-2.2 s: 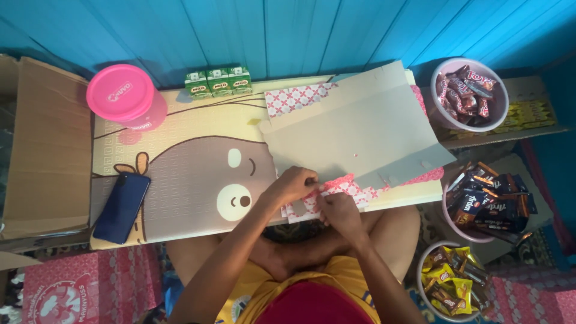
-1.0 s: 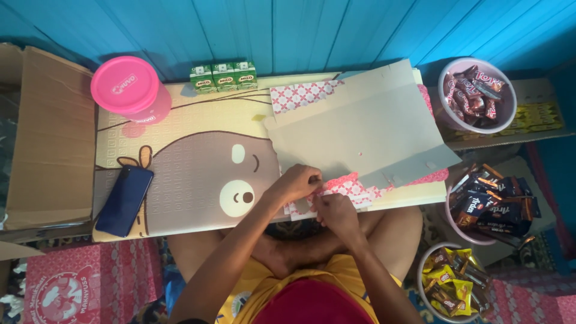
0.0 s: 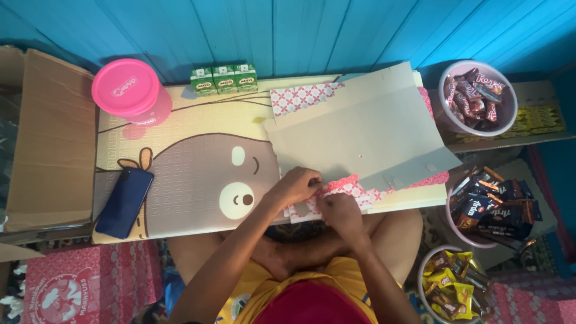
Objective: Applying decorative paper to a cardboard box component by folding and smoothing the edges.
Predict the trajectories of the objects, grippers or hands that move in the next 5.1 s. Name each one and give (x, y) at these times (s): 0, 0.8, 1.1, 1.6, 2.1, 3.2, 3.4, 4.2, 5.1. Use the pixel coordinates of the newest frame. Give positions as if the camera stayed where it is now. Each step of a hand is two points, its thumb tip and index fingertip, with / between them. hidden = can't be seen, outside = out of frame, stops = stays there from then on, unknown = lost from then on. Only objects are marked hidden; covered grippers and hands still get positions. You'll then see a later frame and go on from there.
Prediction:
flat cardboard box blank with pink patterned side: (359, 135) (358, 136) (357, 137) (353, 140) (354, 145) (347, 147) (348, 145) (346, 141) (351, 138)
left hand: (321, 185)/(318, 188) (321, 188)/(316, 190) (320, 187)/(315, 188) (301, 218)/(297, 201) (297, 219)/(292, 207) (300, 208)/(284, 194) (300, 204)/(288, 188) (297, 208)/(288, 195) (298, 201)/(289, 188)
right hand: (320, 198)/(322, 213) (338, 192)/(337, 207) (342, 192)/(340, 206) (317, 198)/(321, 194) (309, 208)/(305, 201) (300, 191)/(300, 187) (300, 193)/(302, 189) (315, 204)/(309, 184) (304, 196)/(307, 192)

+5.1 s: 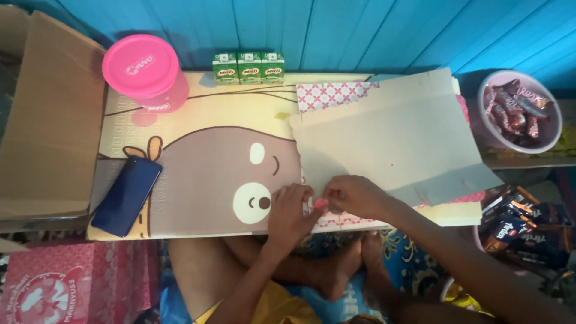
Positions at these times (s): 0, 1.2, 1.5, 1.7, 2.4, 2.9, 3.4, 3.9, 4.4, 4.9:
left hand: (323, 210)/(313, 194) (324, 208)/(313, 192) (325, 209)/(314, 192) (325, 208)/(314, 192) (326, 209)/(314, 193) (327, 208)/(314, 193) (332, 216)/(319, 201) (314, 212)/(316, 209) (287, 186)/(283, 190) (292, 134)/(271, 114)
right hand: (329, 204)/(332, 200) (331, 202)/(334, 196) (331, 201)/(334, 197) (330, 202)/(334, 197) (331, 202)/(334, 198) (331, 202)/(334, 198) (332, 190)/(336, 197) (337, 199)/(337, 196) (344, 164)/(345, 145) (301, 135)/(302, 105)

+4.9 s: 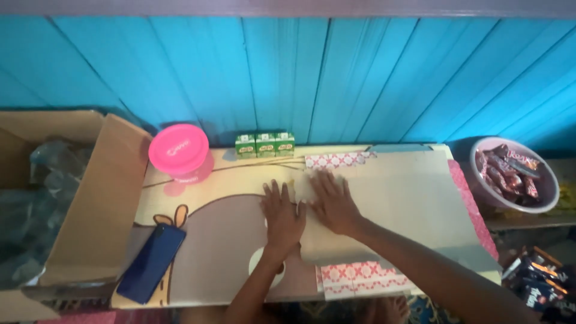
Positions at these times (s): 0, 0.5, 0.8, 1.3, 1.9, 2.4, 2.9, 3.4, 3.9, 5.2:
left hand: (303, 203)/(285, 186) (311, 204)/(295, 175) (304, 210)/(292, 178) (311, 207)/(295, 182) (313, 214)/(294, 187) (311, 211)/(300, 186) (309, 267)/(301, 228) (313, 260)/(300, 222) (310, 241)/(299, 200) (319, 228)/(309, 202)
right hand: (311, 204)/(311, 178) (311, 201)/(309, 177) (311, 204)/(307, 180) (310, 204)/(305, 184) (311, 209)/(306, 185) (311, 210)/(307, 186) (312, 210)/(309, 185) (311, 211)/(308, 186) (310, 210)/(304, 187) (314, 225)/(310, 197)

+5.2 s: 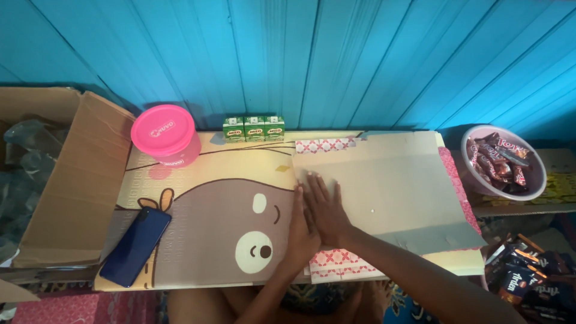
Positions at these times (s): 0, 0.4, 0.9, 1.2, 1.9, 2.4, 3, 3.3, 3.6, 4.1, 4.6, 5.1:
left hand: (309, 214)/(300, 188) (308, 231)/(298, 195) (317, 224)/(302, 191) (325, 233)/(298, 195) (317, 233)/(299, 199) (314, 232)/(303, 197) (305, 249)/(293, 210) (311, 237)/(301, 201) (308, 253)/(299, 215) (317, 257)/(304, 219) (324, 254)/(308, 217) (312, 225)/(301, 202)
right hand: (304, 211)/(301, 182) (304, 204)/(302, 178) (306, 208)/(303, 181) (306, 206)/(304, 179) (308, 207)/(305, 180) (309, 217)/(304, 187) (311, 214)/(304, 187) (310, 227)/(307, 191) (312, 220)/(307, 193) (312, 224)/(306, 194) (310, 227)/(308, 196) (312, 221)/(305, 192)

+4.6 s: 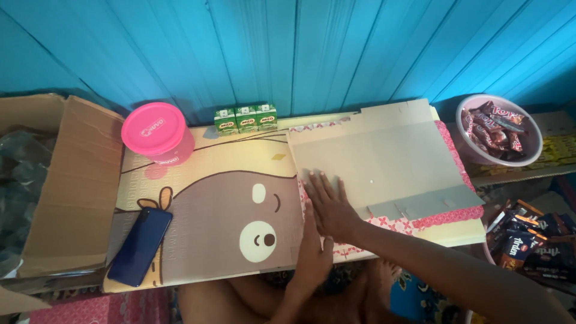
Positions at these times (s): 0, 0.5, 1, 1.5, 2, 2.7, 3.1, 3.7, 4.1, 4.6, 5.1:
left hand: (328, 240)/(309, 205) (314, 212)/(301, 190) (319, 199)/(303, 178) (314, 191)/(292, 170) (315, 186)/(293, 162) (328, 187)/(305, 161) (321, 191)/(301, 165) (326, 199)/(309, 175) (329, 197)/(312, 173) (334, 199)/(315, 174) (331, 218)/(312, 192)
right hand: (313, 214)/(308, 183) (314, 208)/(305, 180) (307, 198)/(295, 169) (309, 191)/(301, 158) (303, 189)/(294, 156) (308, 187)/(296, 158) (305, 188)/(297, 158) (306, 194)/(298, 160) (309, 199)/(301, 167) (314, 217)/(306, 177) (314, 212)/(308, 175)

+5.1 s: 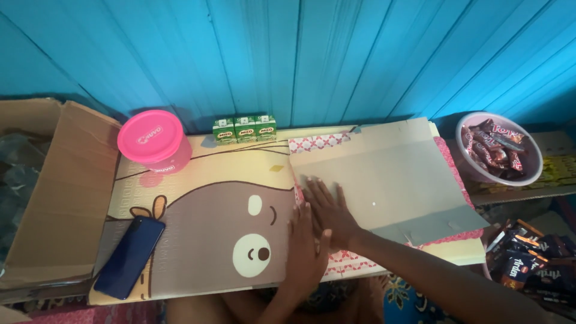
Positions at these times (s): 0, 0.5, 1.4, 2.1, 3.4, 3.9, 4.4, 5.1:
left hand: (328, 234)/(308, 207) (328, 243)/(307, 214) (332, 258)/(308, 226) (339, 261)/(312, 230) (309, 217)/(296, 196) (326, 191)/(299, 171) (332, 219)/(304, 193) (329, 196)/(305, 171)
right hand: (311, 226)/(305, 189) (308, 224)/(305, 191) (309, 225)/(305, 196) (314, 233)/(309, 201) (306, 191)/(297, 168) (306, 201)/(296, 168) (302, 192)/(297, 166) (308, 209)/(301, 176)

